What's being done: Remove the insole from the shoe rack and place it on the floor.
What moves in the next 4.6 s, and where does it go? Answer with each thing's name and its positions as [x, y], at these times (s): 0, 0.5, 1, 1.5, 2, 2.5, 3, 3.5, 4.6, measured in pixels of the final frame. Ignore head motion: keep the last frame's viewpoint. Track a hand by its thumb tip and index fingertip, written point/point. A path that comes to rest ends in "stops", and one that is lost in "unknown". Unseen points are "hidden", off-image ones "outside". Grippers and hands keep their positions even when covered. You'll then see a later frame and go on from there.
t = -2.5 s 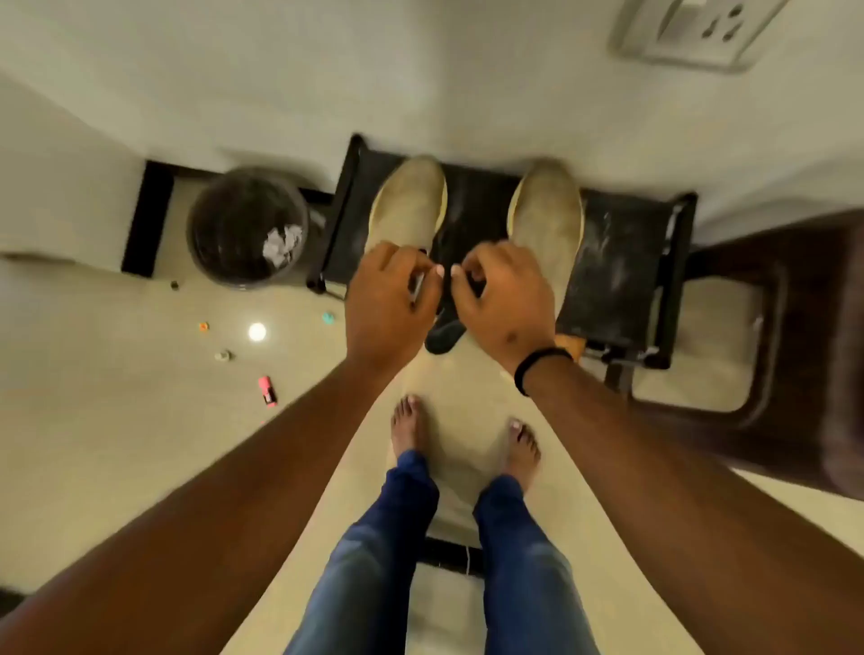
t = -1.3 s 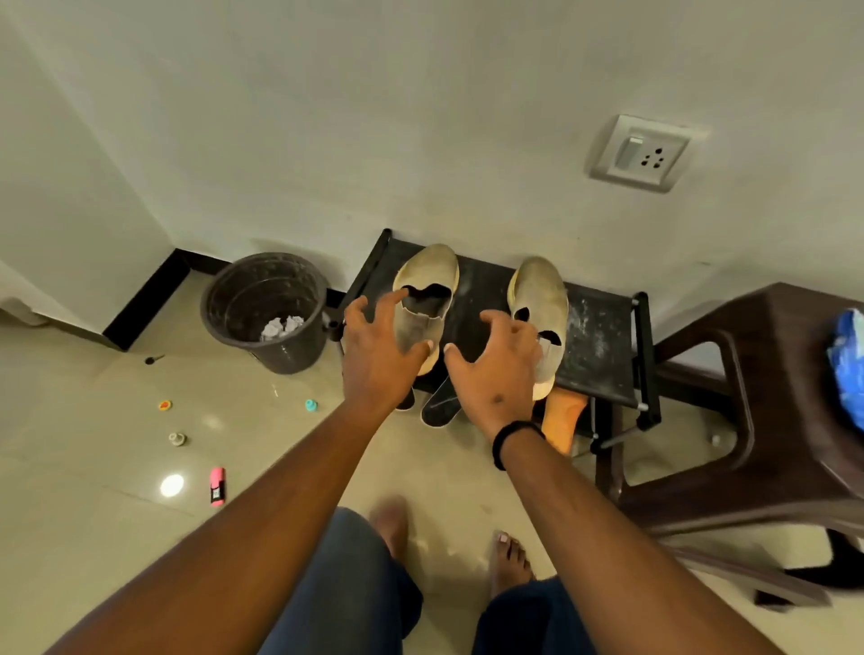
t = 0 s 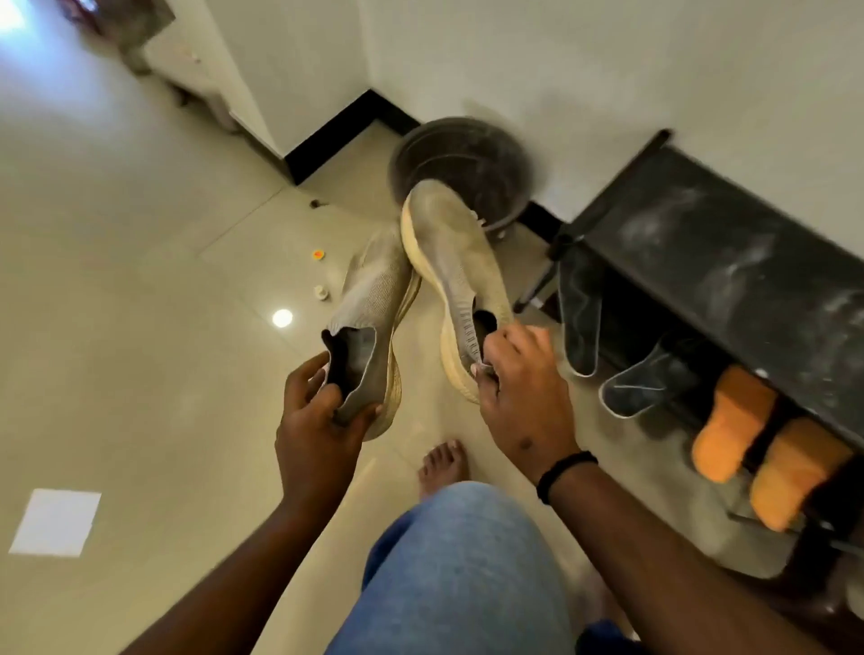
grey slip-on shoe: [369, 324] [282, 453] [289, 446] [296, 435] [337, 432] stops
grey slip-on shoe: [456, 281] [330, 413] [329, 413] [333, 408] [347, 411] stops
black insole with wavy line: [581, 308] [581, 308] [581, 308] [581, 308] [581, 308] [584, 305] [587, 346] [515, 426] [533, 382]
black insole with zigzag lines: [648, 382] [648, 382] [648, 382] [648, 382] [648, 382] [665, 377] [625, 367] [547, 440] [576, 400]
left hand: [372, 419]/[350, 415] [315, 498]/[307, 517] [344, 495]/[340, 505] [364, 466]/[350, 454] [567, 381]/[564, 375] [585, 356]/[565, 367] [552, 404]/[547, 412] [478, 482]/[476, 487] [687, 445]/[658, 464]
right hand: [474, 369]/[476, 367] [368, 442]/[357, 440] [371, 459]/[365, 461] [381, 465]/[367, 456] [549, 388]/[545, 383] [634, 399]/[643, 414] [590, 425]/[596, 413] [538, 493]/[538, 480] [703, 514]/[680, 504]

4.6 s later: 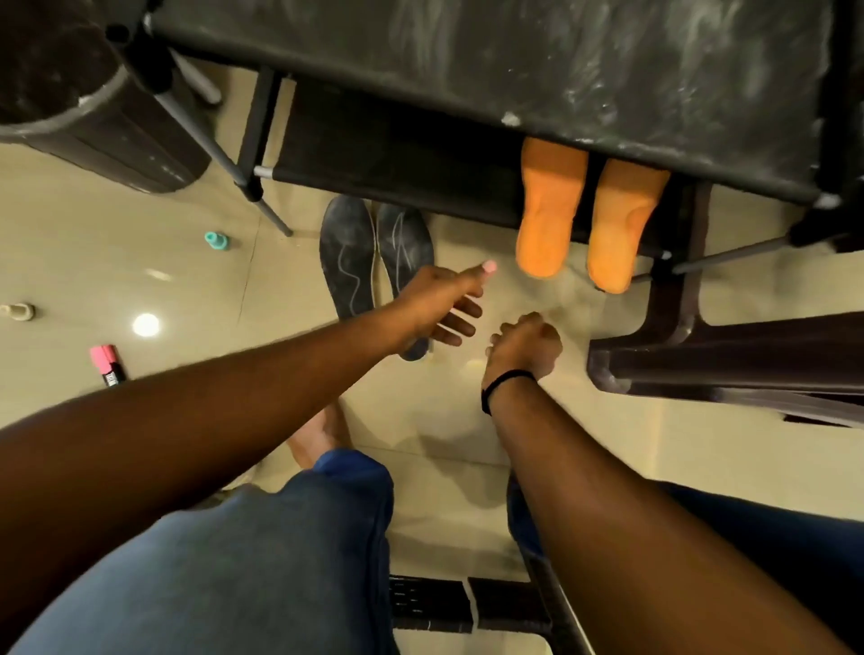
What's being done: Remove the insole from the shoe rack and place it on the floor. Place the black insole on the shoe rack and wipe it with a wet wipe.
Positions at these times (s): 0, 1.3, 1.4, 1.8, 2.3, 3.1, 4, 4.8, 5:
black insole with wavy line: [348, 263] [348, 263] [348, 263] [348, 263] [348, 263] [349, 271] [302, 277] [503, 9] [503, 44]
orange insole: [549, 203] [241, 361] [238, 348] [211, 317] [231, 310] stops
orange insole: [624, 221] [280, 275] [273, 282] [238, 355] [177, 368] [177, 357] stops
left hand: [498, 258]/[488, 293] [238, 402]/[248, 400] [240, 387]/[250, 385] [271, 386]/[280, 391] [269, 419]/[274, 420] [345, 330]/[337, 335] [312, 307]/[316, 336] [447, 75]/[457, 131] [447, 94]/[455, 149]
right hand: [549, 318]/[529, 319] [317, 347]/[320, 343] [310, 357]/[314, 356] [281, 378]/[289, 380] [246, 393]/[251, 393] [359, 332]/[376, 329] [338, 308]/[333, 314] [508, 153]/[511, 113] [504, 169]/[505, 127]

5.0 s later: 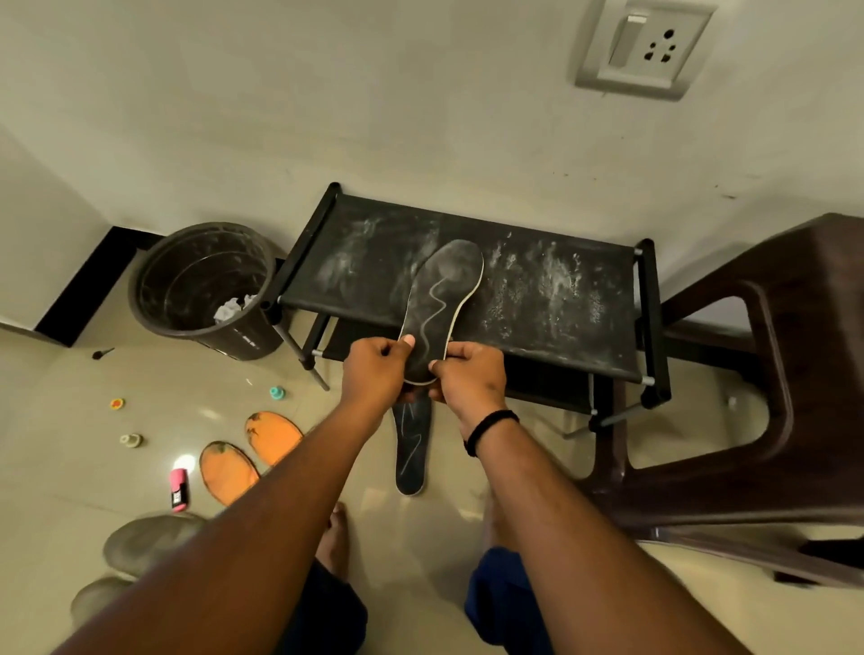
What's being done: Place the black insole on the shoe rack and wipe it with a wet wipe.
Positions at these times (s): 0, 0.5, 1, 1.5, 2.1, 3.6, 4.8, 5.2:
black insole with wavy line: [440, 308] [444, 314] [444, 314] [444, 314] [444, 314] [444, 326] [451, 339] [451, 340]
white wet wipe: hidden hidden hidden outside outside [447, 297] [442, 284] [439, 290]
left hand: [407, 334]/[413, 356] [608, 343]/[609, 314] outside outside outside [427, 340]/[406, 323] [456, 319]/[431, 279] [457, 318]/[434, 279]
right hand: [436, 366]/[433, 349] [617, 321]/[618, 311] outside outside outside [450, 293]/[448, 298] [453, 274]/[449, 279] [447, 285]/[444, 290]

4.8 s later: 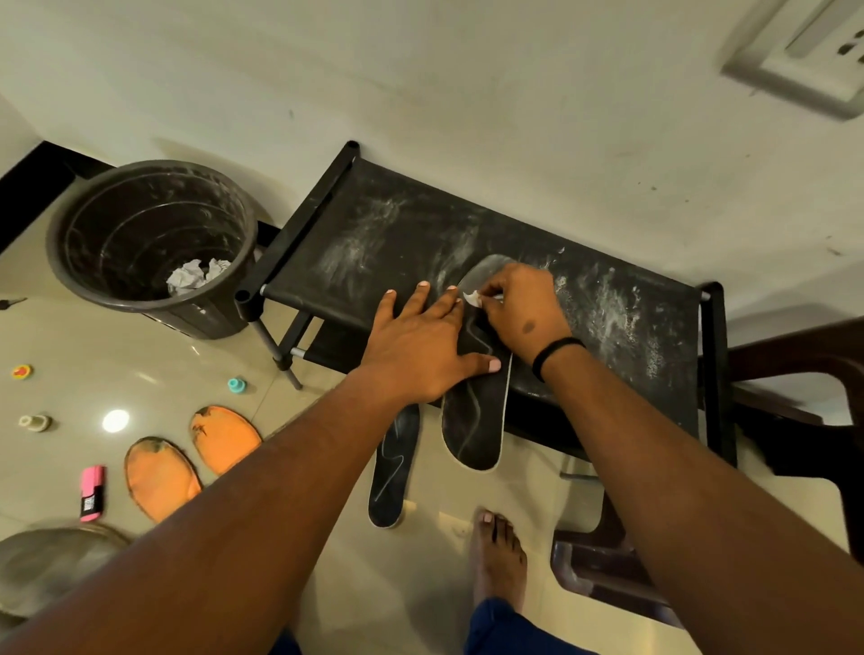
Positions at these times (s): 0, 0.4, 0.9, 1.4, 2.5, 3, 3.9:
black insole with wavy line: [479, 371] [479, 373] [480, 373] [477, 375] [483, 372] [512, 402] [516, 405]
white wet wipe: [474, 297] [470, 306] [467, 288] [455, 277] [472, 266] [479, 292] [452, 286]
right hand: [490, 288]/[483, 292] [482, 301]/[476, 307] [474, 289]/[468, 292] [461, 276]/[459, 277] [481, 261]/[477, 263] [489, 292]/[486, 286] [456, 288]/[451, 287]

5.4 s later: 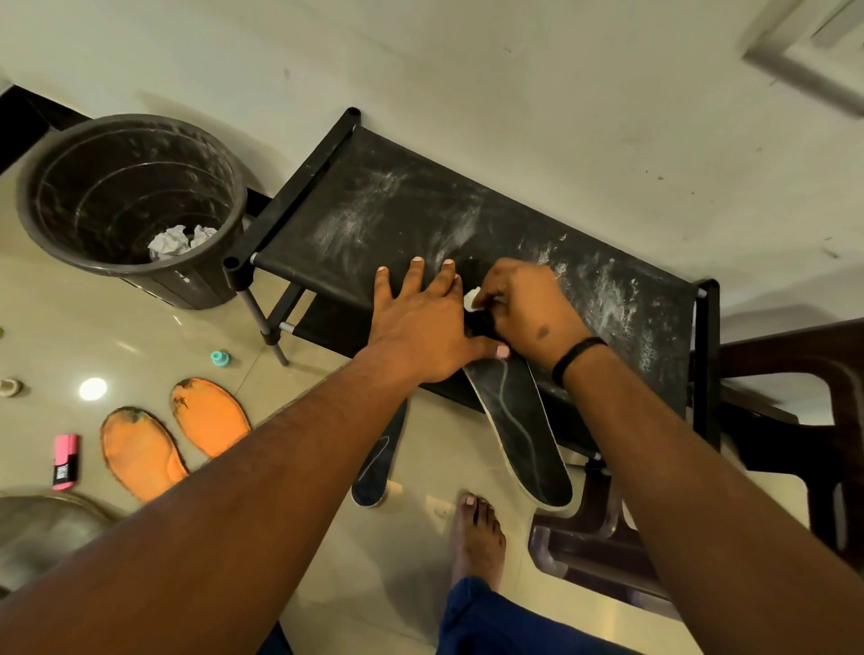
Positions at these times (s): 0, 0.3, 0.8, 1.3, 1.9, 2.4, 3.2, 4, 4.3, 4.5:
white wet wipe: [473, 300] [494, 308] [497, 324] [495, 322] [499, 316] [499, 293] [477, 275] [467, 300] [459, 267] [452, 276]
left hand: [510, 344]/[462, 270] [516, 361]/[460, 271] [514, 362]/[461, 270] [514, 362]/[463, 270] [514, 361]/[461, 271] [514, 361]/[461, 271] [516, 362]/[467, 270] [496, 362]/[459, 279] [497, 363]/[456, 294] [496, 360]/[443, 285]
right hand: [504, 308]/[480, 309] [518, 304]/[497, 308] [493, 324]/[499, 314] [497, 318]/[505, 303] [503, 315]/[514, 301] [513, 295]/[512, 285] [488, 278]/[491, 271] [474, 294]/[483, 289] [474, 267]/[473, 259] [465, 277]/[465, 271]

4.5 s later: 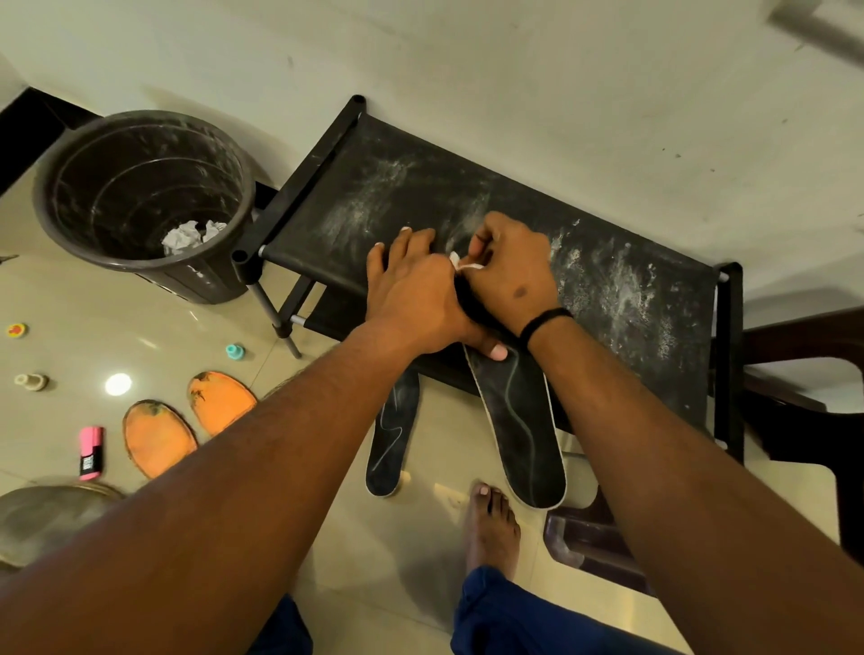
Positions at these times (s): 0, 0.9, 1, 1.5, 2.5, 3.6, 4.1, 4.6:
black insole with wavy line: [510, 381] [513, 380] [513, 378] [512, 379] [514, 377] [522, 300] [530, 259] [551, 267]
white wet wipe: [462, 263] [471, 298] [468, 284] [492, 320] [462, 272] [528, 255] [518, 318] [525, 303]
left hand: [507, 348]/[452, 273] [507, 347]/[444, 271] [507, 345]/[445, 271] [509, 346]/[446, 270] [505, 348]/[445, 268] [473, 291]/[449, 258] [469, 287]/[449, 263] [484, 295]/[463, 317]
right hand: [475, 265]/[474, 258] [477, 292]/[485, 282] [476, 280]/[483, 272] [472, 308]/[481, 289] [487, 271]/[484, 261] [531, 248]/[549, 233] [512, 298]/[521, 291] [521, 297]/[522, 298]

